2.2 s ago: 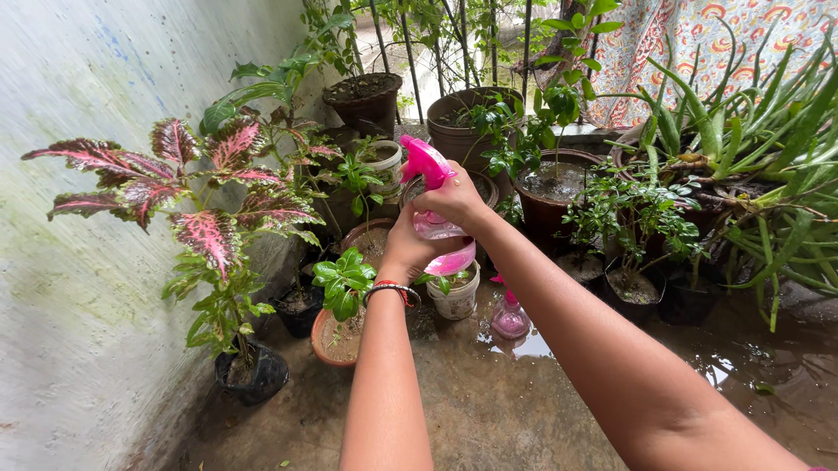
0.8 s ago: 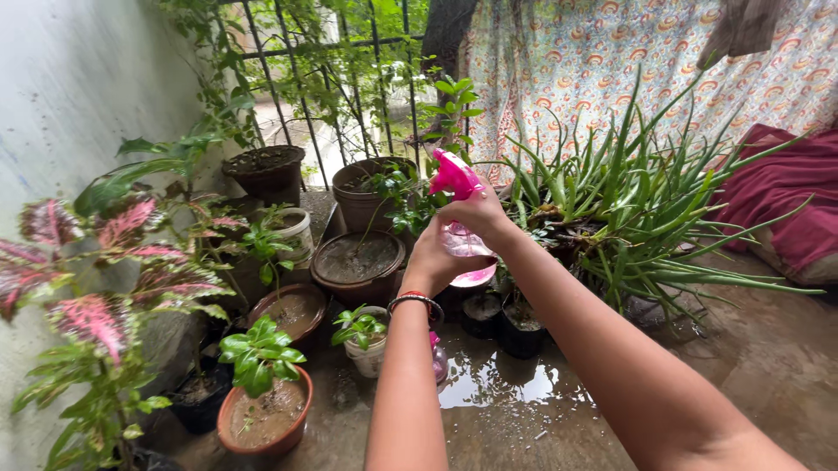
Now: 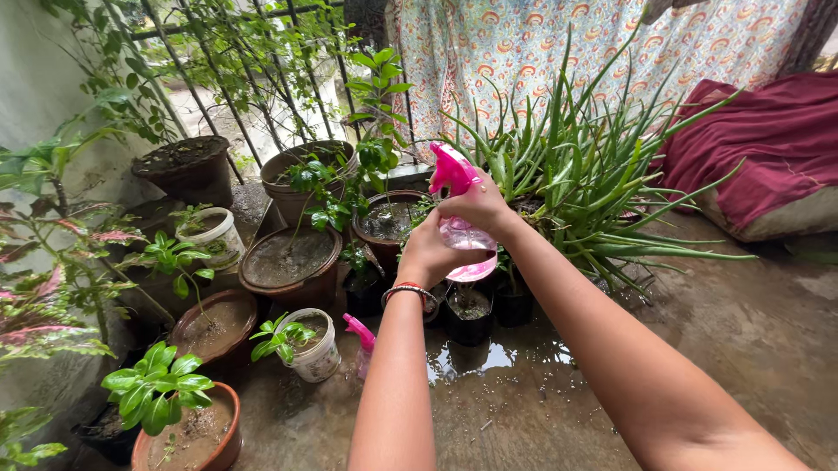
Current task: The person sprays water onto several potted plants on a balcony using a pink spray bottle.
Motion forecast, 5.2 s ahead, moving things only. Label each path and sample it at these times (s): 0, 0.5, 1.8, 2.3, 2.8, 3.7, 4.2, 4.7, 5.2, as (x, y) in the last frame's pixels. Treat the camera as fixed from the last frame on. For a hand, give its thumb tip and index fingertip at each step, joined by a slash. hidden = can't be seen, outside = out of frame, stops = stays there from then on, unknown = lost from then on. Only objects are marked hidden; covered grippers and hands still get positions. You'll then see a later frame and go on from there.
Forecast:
pink spray bottle: (462, 218) (475, 216) (531, 200) (560, 194) (579, 192) (517, 199) (479, 208) (444, 221) (416, 232)
left hand: (490, 256)/(457, 213) (501, 252)/(466, 211) (553, 237)/(533, 195) (584, 235)/(548, 182) (602, 232)/(565, 183) (544, 240)/(508, 189) (507, 248)/(471, 202) (470, 259)/(437, 217) (443, 269)/(409, 226)
right hand: (439, 209)/(435, 184) (450, 206)/(444, 182) (510, 185)/(510, 156) (541, 175)/(546, 149) (565, 176)/(572, 159) (497, 180)/(500, 158) (459, 191)/(460, 169) (423, 210)/(420, 185) (393, 219)/(390, 199)

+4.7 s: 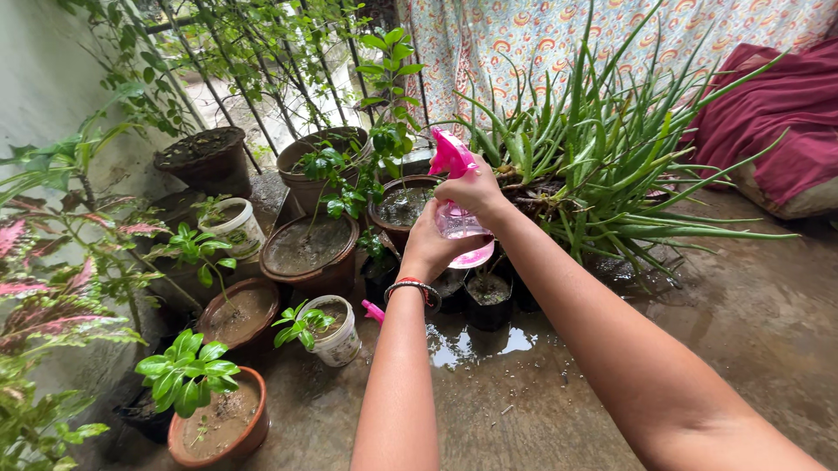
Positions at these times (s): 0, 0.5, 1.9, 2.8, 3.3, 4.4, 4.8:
pink spray bottle: (461, 204) (432, 216) (346, 249) (386, 231) (423, 219) (541, 182) (606, 164)
left hand: (488, 242)/(453, 200) (461, 252)/(425, 210) (377, 278)/(352, 239) (414, 262)/(389, 226) (451, 253)/(422, 216) (567, 221)/(534, 174) (636, 206)/(599, 154)
right hand: (439, 193)/(436, 168) (408, 203)/(405, 182) (322, 243)/(310, 221) (363, 223)/(353, 202) (401, 207)/(391, 186) (518, 162)/(515, 139) (587, 136)/(588, 119)

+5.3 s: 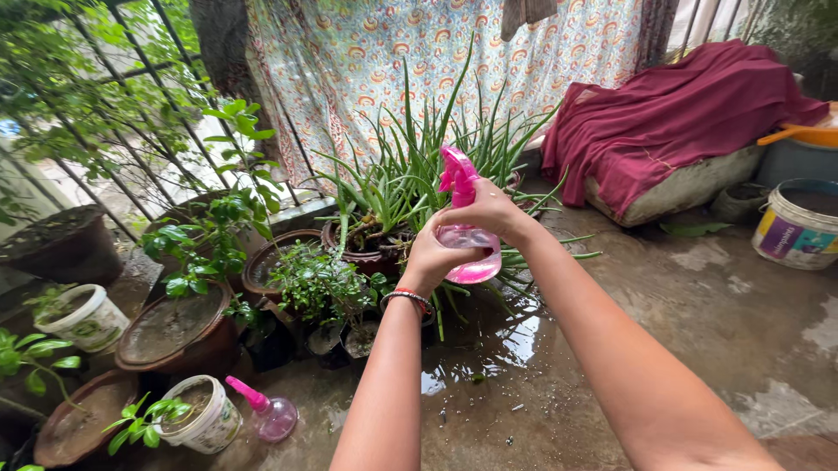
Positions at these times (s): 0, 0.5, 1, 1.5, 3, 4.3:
pink spray bottle: (466, 220) (490, 226) (490, 217) (475, 217) (395, 227) (391, 232)
left hand: (484, 252)/(464, 211) (503, 260)/(488, 218) (508, 254)/(483, 215) (494, 252)/(468, 212) (412, 263)/(386, 224) (408, 273)/(388, 231)
right hand: (443, 221)/(445, 190) (468, 221)/(473, 200) (469, 212)/(471, 187) (456, 211)/(459, 191) (379, 221)/(382, 209) (373, 229)/(371, 204)

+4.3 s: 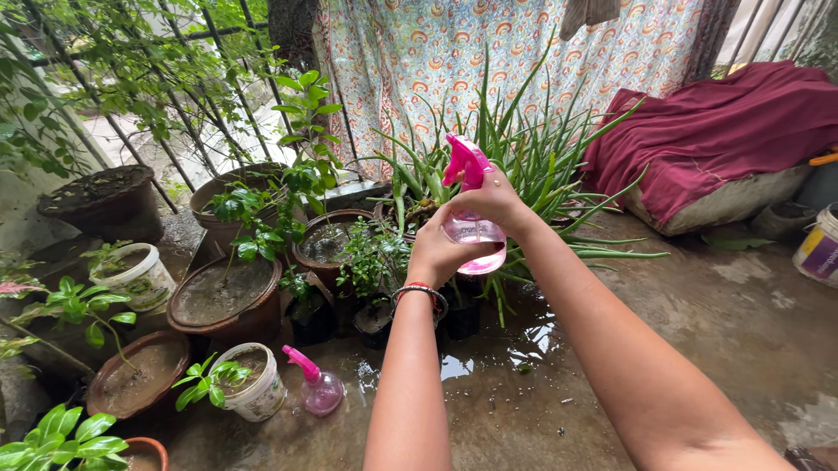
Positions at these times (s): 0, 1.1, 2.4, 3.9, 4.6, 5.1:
pink spray bottle: (473, 209) (541, 192) (565, 197) (421, 236) (310, 280) (306, 290)
left hand: (495, 249)/(469, 208) (564, 232)/(538, 188) (586, 239)/(553, 193) (449, 273)/(420, 231) (343, 306)/(308, 272) (341, 316)/(299, 281)
right hand: (453, 205)/(451, 180) (517, 182)/(522, 151) (548, 180)/(557, 159) (401, 229)/(397, 195) (285, 276)/(282, 251) (278, 286)/(273, 263)

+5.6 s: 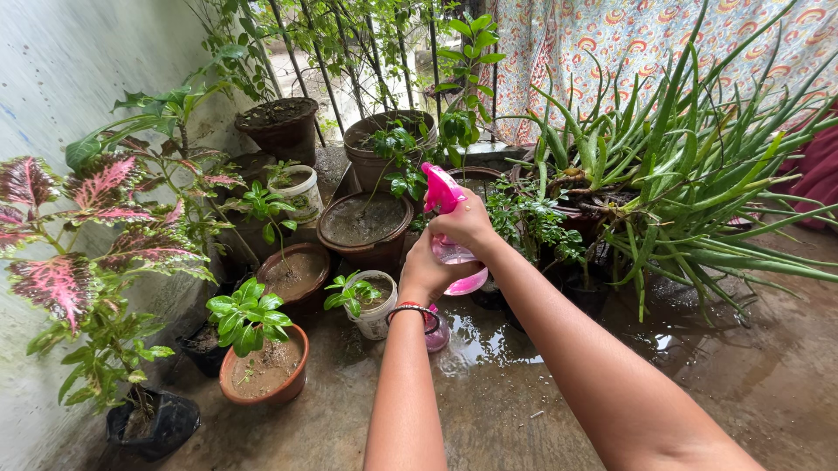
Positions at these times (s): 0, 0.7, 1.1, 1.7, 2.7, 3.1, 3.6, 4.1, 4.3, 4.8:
pink spray bottle: (453, 234) (397, 238) (267, 236) (145, 255) (80, 348) (138, 385) (175, 367) (162, 322) (154, 303) (162, 278)
left hand: (485, 265)/(449, 226) (427, 276)/(407, 230) (306, 279)/(282, 226) (199, 296)/(157, 243) (142, 371)/(90, 333) (188, 407)/(152, 372) (218, 391)/(196, 357) (207, 350)/(178, 311) (204, 334)/(168, 287) (214, 315)/(157, 268)
right hand: (430, 225)/(429, 204) (372, 234)/(359, 195) (226, 230)/(213, 202) (94, 253)/(87, 225) (30, 355)/outside (94, 395)/(74, 373) (133, 377)/(119, 355) (122, 325)/(104, 298) (112, 303)/(98, 274) (117, 279)/(98, 241)

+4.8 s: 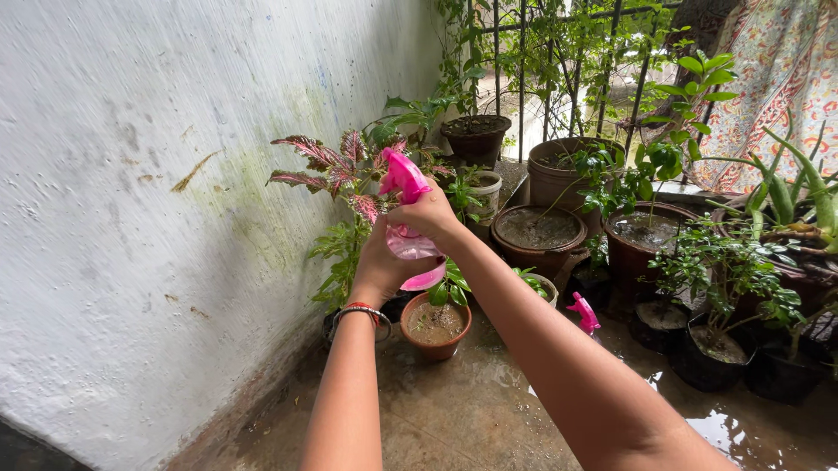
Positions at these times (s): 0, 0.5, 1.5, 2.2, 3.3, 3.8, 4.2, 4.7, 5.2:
pink spray bottle: (412, 225) (417, 224) (419, 217) (454, 216) (514, 205) (575, 192) (582, 199) (531, 210) (475, 167)
left hand: (442, 259)/(407, 218) (442, 257)/(406, 214) (448, 250)/(408, 212) (482, 251)/(445, 212) (536, 240)/(509, 199) (595, 230)/(565, 181) (604, 235)/(576, 194) (551, 242)/(524, 205) (496, 193)/(475, 160)
right hand: (387, 218)/(383, 190) (389, 215)/(391, 191) (396, 208)/(391, 182) (433, 211)/(430, 187) (495, 190)/(497, 175) (559, 175)/(562, 162) (567, 186)/(569, 165) (513, 197)/(518, 179) (455, 153)/(455, 141)

